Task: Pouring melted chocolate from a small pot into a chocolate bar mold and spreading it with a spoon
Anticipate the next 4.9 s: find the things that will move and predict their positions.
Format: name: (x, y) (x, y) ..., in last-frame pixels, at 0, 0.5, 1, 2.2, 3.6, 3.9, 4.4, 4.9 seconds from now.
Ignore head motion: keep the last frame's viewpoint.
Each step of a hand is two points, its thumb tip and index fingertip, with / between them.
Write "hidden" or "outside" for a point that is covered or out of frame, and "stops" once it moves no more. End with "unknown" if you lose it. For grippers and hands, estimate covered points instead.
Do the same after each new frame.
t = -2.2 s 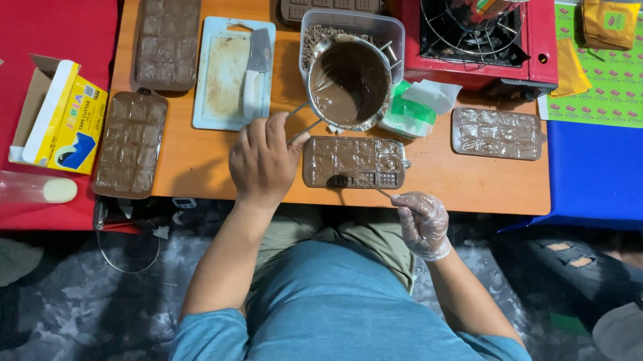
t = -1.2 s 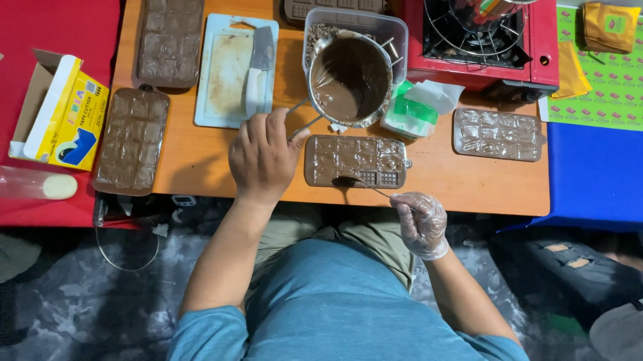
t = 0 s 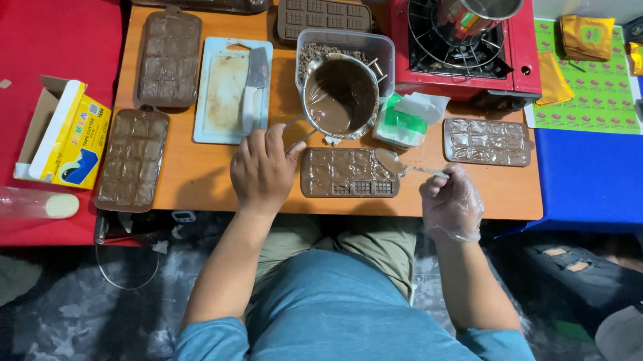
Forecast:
small steel chocolate melting pot: (341, 96) (352, 103) (347, 99) (321, 82) (326, 86) stops
metal spoon: (410, 167) (377, 109) (364, 114) (379, 186) (375, 193) (367, 195) (369, 195) (378, 190)
left hand: (307, 145)/(277, 127) (318, 150)/(288, 131) (313, 146)/(284, 128) (295, 136)/(263, 119) (298, 140)/(267, 122) stops
right hand: (450, 170)/(449, 174) (392, 129)/(384, 123) (406, 107)/(394, 116) (423, 187)/(411, 190) (407, 198)/(395, 199) (398, 201)/(385, 201) (400, 201)/(389, 200) (413, 198)/(400, 199)

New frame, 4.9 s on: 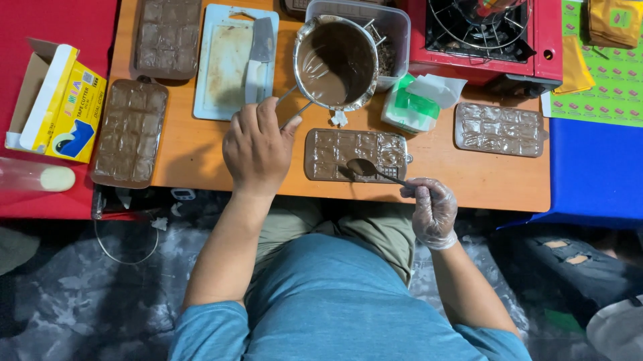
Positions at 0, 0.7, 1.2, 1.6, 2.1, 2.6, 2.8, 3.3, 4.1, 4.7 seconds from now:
small steel chocolate melting pot: (336, 63) (334, 64) (337, 70) (346, 72) (359, 65) (363, 63) (371, 60) outside outside outside
metal spoon: (385, 175) (405, 164) (397, 169) (416, 127) (371, 83) (376, 81) (393, 69) outside outside outside
left hand: (302, 119)/(271, 101) (302, 120)/(271, 101) (305, 120)/(274, 104) (313, 125)/(281, 107) (319, 122)/(285, 100) (323, 120)/(289, 97) (327, 112)/(294, 91) outside outside outside
right hand: (420, 185)/(407, 185) (459, 173)/(449, 172) (437, 170)/(429, 171) (475, 136)/(468, 138) (385, 115)/(380, 100) (394, 113)/(385, 101) (423, 89)/(412, 71) outside outside outside

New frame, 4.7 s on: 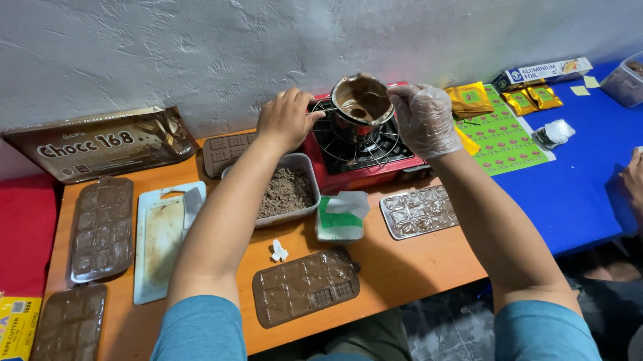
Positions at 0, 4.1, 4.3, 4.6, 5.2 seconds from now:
metal spoon: (378, 95) (373, 103) (365, 97) (365, 100) (364, 103)
right hand: (390, 95)/(386, 91) (383, 86)/(381, 99) (373, 88)/(368, 95) (375, 95)/(369, 93) (374, 99)/(369, 95)

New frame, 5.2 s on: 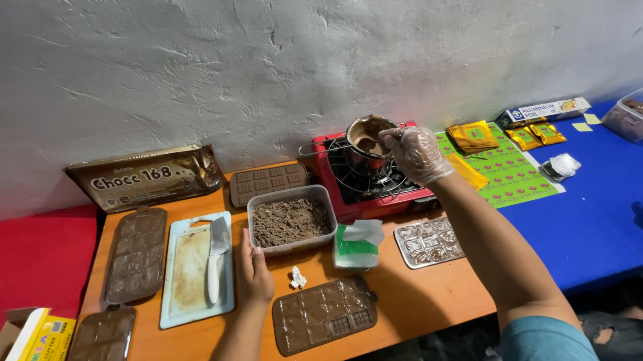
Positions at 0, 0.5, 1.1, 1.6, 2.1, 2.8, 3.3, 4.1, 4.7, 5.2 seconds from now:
metal spoon: (378, 140) (379, 139) (383, 139) (386, 137) (391, 137) (410, 135) (360, 294) (354, 334) (342, 337) (331, 340)
right hand: (387, 137)/(382, 134) (384, 136)/(378, 133) (388, 138)/(389, 135) (399, 128)/(396, 135) (412, 124)/(406, 130) (446, 133)/(446, 136) (398, 299)/(381, 293) (381, 346)/(369, 342) (369, 353)/(359, 347) (356, 358)/(349, 350)

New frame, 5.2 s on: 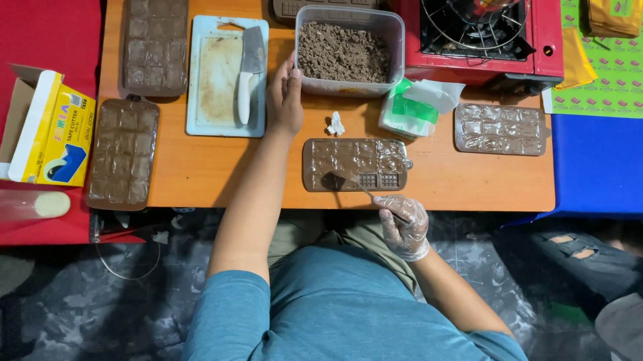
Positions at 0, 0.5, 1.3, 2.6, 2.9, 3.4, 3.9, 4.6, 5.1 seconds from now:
metal spoon: (363, 189) (366, 194) (363, 203) (373, 206) (376, 204) (366, 199) (361, 196) (368, 198) (369, 199)
right hand: (384, 209)/(378, 201) (388, 216)/(382, 209) (386, 227)/(374, 224) (399, 238)/(394, 227) (399, 234)/(392, 225) (390, 226)/(382, 222) (385, 223)/(376, 218) (395, 223)/(382, 222) (389, 225)/(384, 222)

